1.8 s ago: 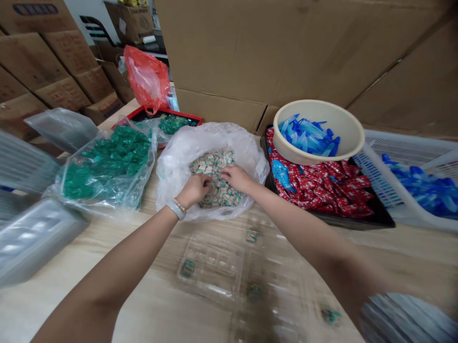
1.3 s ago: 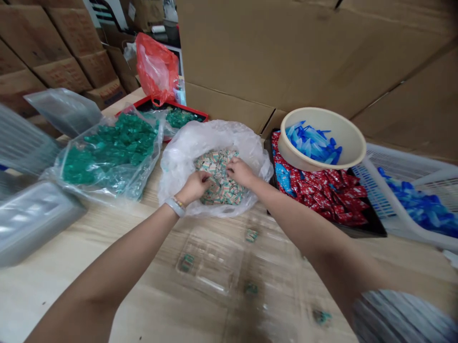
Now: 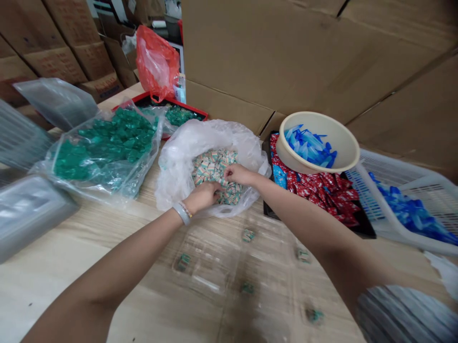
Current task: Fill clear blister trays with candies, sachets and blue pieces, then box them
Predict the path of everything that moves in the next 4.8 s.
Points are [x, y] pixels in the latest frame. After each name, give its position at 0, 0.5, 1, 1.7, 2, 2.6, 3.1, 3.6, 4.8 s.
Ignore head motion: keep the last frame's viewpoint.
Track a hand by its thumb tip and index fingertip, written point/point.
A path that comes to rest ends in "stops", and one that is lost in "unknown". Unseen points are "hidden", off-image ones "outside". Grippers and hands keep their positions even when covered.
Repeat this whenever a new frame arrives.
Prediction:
small stack of green-and-white candies: hidden hidden [212, 177] [216, 180] [217, 182] [204, 180] [199, 185] [203, 187] [205, 185]
small stack of green-and-white candies: hidden hidden [227, 172] [226, 173] [223, 177] [225, 183] [219, 183] [220, 188] [222, 188]
left hand: [218, 196]/[224, 193] [219, 196]/[225, 192] [220, 182]/[220, 181] [223, 185]/[220, 183] [221, 189]/[219, 187] [209, 185]/[208, 183] [203, 189]/[203, 187] [206, 191]/[207, 188] [211, 189]/[207, 187]
right hand: [228, 180]/[226, 180] [226, 178]/[224, 178] [226, 178]/[225, 177] [223, 179]/[225, 178] [223, 180]/[223, 179] [227, 189]/[222, 187] [221, 190]/[216, 185] [220, 193]/[215, 189] [221, 193]/[218, 192]

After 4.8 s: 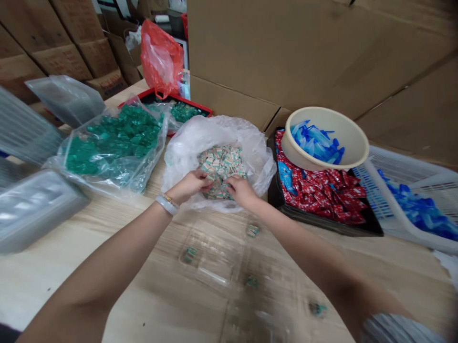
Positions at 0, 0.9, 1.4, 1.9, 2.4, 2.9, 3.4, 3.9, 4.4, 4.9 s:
small stack of green-and-white candies: [210, 180] [219, 184] [213, 177] [326, 224] [403, 262] [394, 270] [391, 269] [391, 271] [398, 279] [394, 278]
small stack of green-and-white candies: [227, 184] [228, 186] [232, 181] outside outside outside outside outside outside outside
left hand: [217, 184]/[213, 183] [223, 187]/[223, 186] [216, 179]/[217, 176] [326, 228]/[317, 222] [401, 269]/[398, 268] [387, 275]/[381, 275] [388, 273]/[376, 270] [388, 277]/[379, 275] outside/[410, 342] [391, 278]/[386, 277]
right hand: [226, 189]/[223, 188] [229, 189]/[224, 185] [227, 183]/[223, 179] [384, 243]/[377, 234] outside outside/[441, 339] [412, 341]/[404, 336] outside [415, 340]/outside [419, 341]/[415, 341]

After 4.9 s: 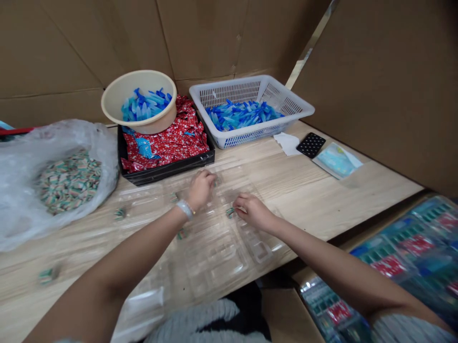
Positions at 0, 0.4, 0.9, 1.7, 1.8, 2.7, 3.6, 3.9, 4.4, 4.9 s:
small stack of green-and-white candies: [230, 212] [231, 214] [200, 236] hidden hidden hidden hidden hidden hidden hidden
small stack of green-and-white candies: hidden hidden hidden hidden hidden hidden hidden [40, 198] [29, 197] [13, 194]
small stack of green-and-white candies: hidden hidden hidden hidden hidden hidden hidden [62, 193] [47, 190] [52, 193]
left hand: [215, 182]/[220, 182] [218, 183]/[219, 185] [96, 194]/[101, 196] [56, 187]/[63, 184] [56, 194]/[65, 191] [48, 202]/[57, 193] [42, 199]/[54, 195] [39, 198]/[45, 194] [34, 188]/[41, 190] [16, 191]/[29, 192]
right hand: [237, 209]/[235, 211] [233, 212]/[233, 216] [120, 186]/[122, 190] [71, 179]/[70, 179] [73, 184]/[72, 184] [70, 187]/[68, 189] [63, 197]/[58, 198] [66, 196]/[65, 197] [31, 191]/[52, 186] unknown

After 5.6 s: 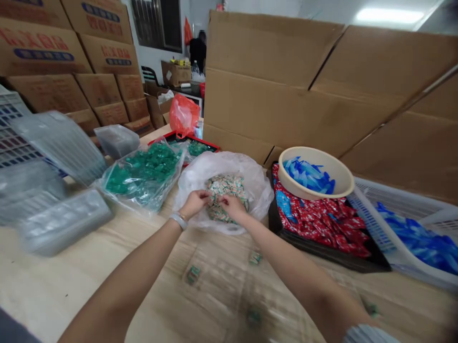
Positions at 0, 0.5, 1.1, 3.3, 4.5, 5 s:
small stack of green-and-white candies: [210, 197] [212, 203] [211, 206] hidden hidden hidden
left hand: [212, 199]/[214, 197] [209, 207]/[217, 205] [209, 210]/[216, 210] unknown
right hand: [221, 203]/[219, 202] [220, 202]/[216, 203] [218, 205]/[214, 203] [228, 214]/[225, 211] stops

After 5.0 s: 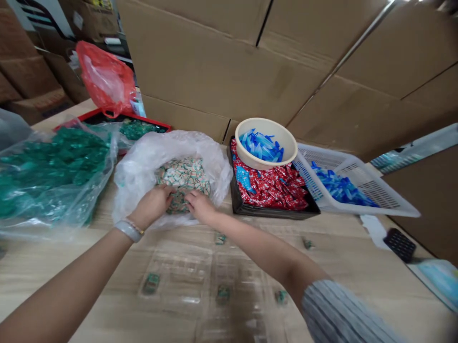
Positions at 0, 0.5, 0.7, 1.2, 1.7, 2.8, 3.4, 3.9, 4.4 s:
small stack of green-and-white candies: hidden [176, 197] [173, 200] [176, 201] [169, 197] [194, 210] outside outside outside
small stack of green-and-white candies: hidden [189, 201] [189, 202] [188, 205] [182, 193] [292, 210] outside outside outside
left hand: [171, 197]/[176, 194] [175, 200]/[182, 197] [174, 202]/[179, 197] [176, 206]/[181, 200] [171, 201]/[175, 196] [205, 203]/[199, 207] outside outside outside
right hand: [188, 204]/[184, 203] [190, 206]/[184, 205] [190, 206]/[185, 205] [189, 207]/[183, 205] [190, 197]/[182, 196] [278, 202]/[282, 203] outside outside outside

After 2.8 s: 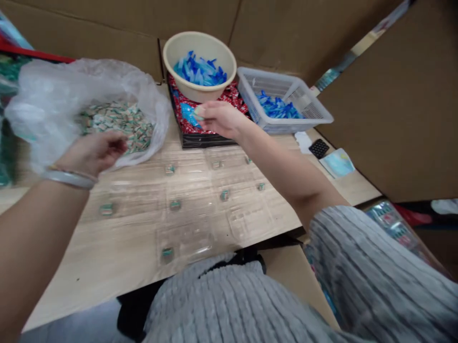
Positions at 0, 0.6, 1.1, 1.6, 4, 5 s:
small stack of green-and-white candies: [120, 143] [245, 229] [245, 227] [248, 230] hidden hidden
small stack of green-and-white candies: [200, 112] [322, 201] [289, 214] [289, 216] [284, 212] [284, 212]
left hand: [133, 135]/[126, 139] [250, 233]/[251, 229] [252, 231]/[250, 227] [248, 240]/[253, 234] [210, 93]/[206, 92] [206, 99]/[202, 102]
right hand: [197, 115]/[199, 114] [329, 202]/[326, 201] [296, 220]/[291, 221] [300, 223]/[292, 221] [226, 90]/[221, 84] [232, 96]/[231, 101]

